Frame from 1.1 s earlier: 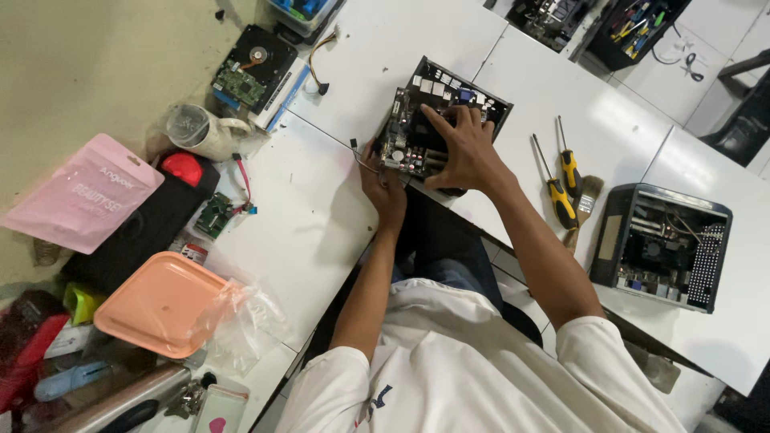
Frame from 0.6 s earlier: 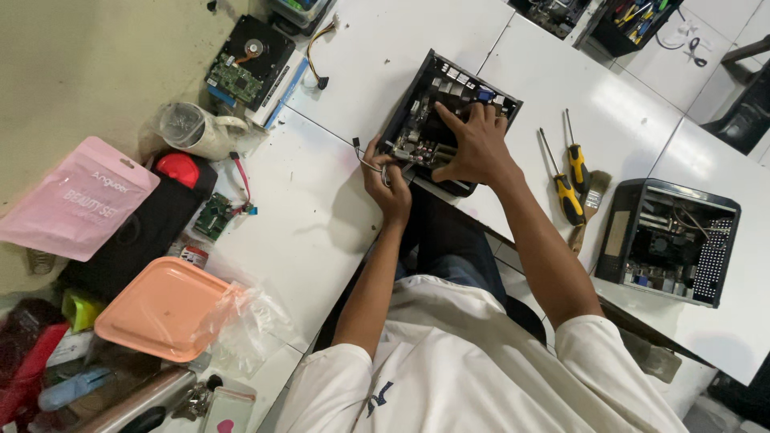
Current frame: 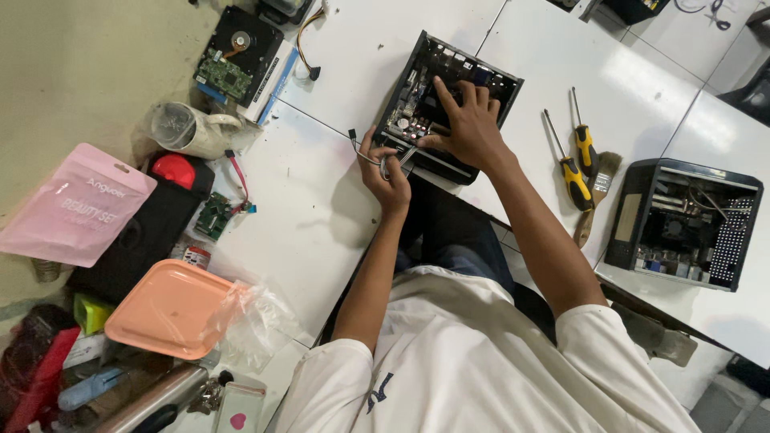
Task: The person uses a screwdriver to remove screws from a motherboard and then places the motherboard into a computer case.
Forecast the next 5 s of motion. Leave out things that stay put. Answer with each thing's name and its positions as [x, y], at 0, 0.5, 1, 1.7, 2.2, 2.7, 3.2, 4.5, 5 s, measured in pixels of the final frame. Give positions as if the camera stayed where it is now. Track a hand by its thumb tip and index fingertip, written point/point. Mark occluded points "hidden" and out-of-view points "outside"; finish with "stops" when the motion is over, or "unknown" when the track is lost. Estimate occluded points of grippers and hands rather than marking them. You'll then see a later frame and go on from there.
motherboard with black fan: [446, 106] [445, 109] [446, 110] [439, 135] [446, 126] [461, 121] [463, 123] [467, 127] [470, 123]
small open black computer case: [449, 108] [449, 108] [449, 111] [439, 133] [445, 121] [456, 116] [453, 119] [459, 119] [462, 118]
gray cables with black connectors: [369, 159] [380, 161] [394, 157] [362, 83] [438, 22] [500, 39] [482, 43] [467, 38] [466, 33]
left hand: [388, 159]/[395, 153] [389, 160]/[401, 158] [393, 156]/[401, 159] [372, 89]/[383, 91] [444, 30]/[449, 40] [466, 132]/[459, 92] [456, 147]/[458, 103] [466, 148]/[464, 112] [472, 144]/[469, 101]
right hand: [416, 144]/[435, 77] [431, 119]/[433, 75] [430, 117]/[441, 73] [427, 141]/[456, 104] [504, 89]/[517, 115] [516, 95]/[525, 92] [464, 52]/[464, 55] [456, 40]/[465, 56] [458, 45]/[474, 56]

